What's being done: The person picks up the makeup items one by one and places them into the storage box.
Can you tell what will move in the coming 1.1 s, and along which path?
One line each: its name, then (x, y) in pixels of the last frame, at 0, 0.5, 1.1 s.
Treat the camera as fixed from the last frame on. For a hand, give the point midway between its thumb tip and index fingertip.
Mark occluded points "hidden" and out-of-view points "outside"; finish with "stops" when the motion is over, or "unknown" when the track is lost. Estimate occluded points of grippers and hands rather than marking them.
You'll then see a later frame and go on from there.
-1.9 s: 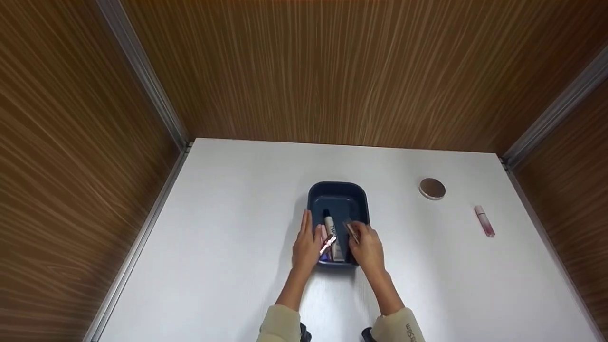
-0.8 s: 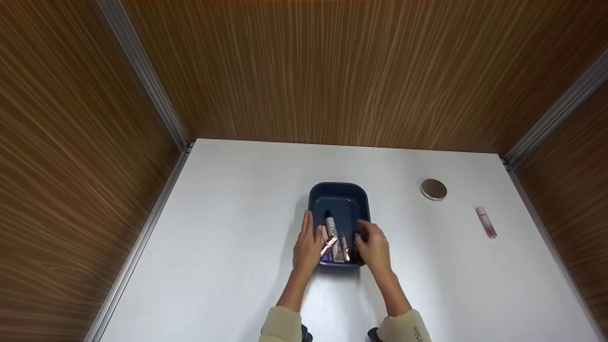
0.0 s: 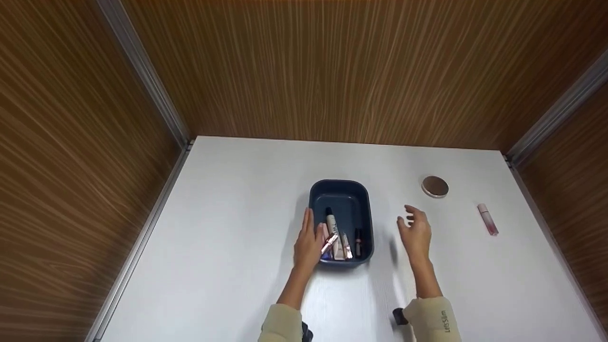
right hand: (408, 210) (430, 207) (444, 200)

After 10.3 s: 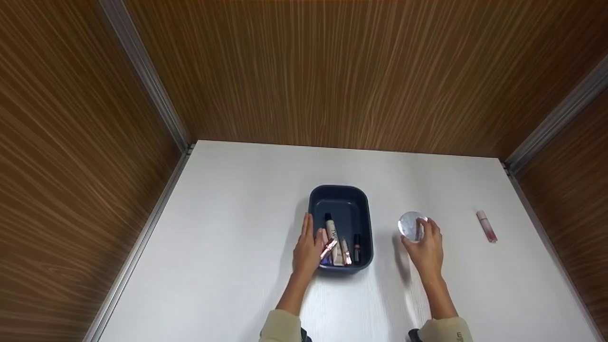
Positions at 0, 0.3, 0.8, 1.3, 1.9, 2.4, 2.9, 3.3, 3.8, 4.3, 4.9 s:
round mirrored compact: (412, 226) (410, 227) (404, 224) (395, 225) (383, 227) (375, 229) (367, 232) (363, 233) (357, 234) (350, 236) (350, 241)
right hand: (415, 227) (412, 228) (405, 226) (397, 227) (386, 229) (378, 231) (370, 233) (367, 234) (361, 235) (356, 238) (360, 234)

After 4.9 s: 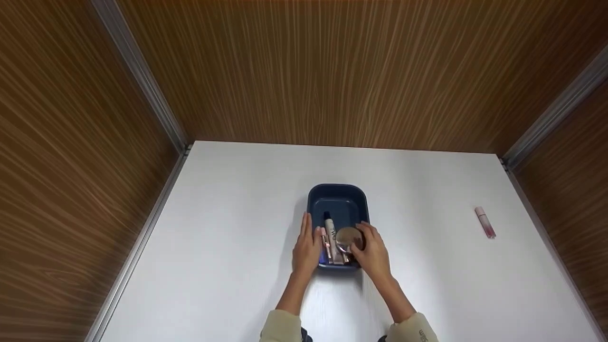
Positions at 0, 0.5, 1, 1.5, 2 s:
right hand: (359, 232) (367, 228) (376, 226) (384, 226) (397, 221)

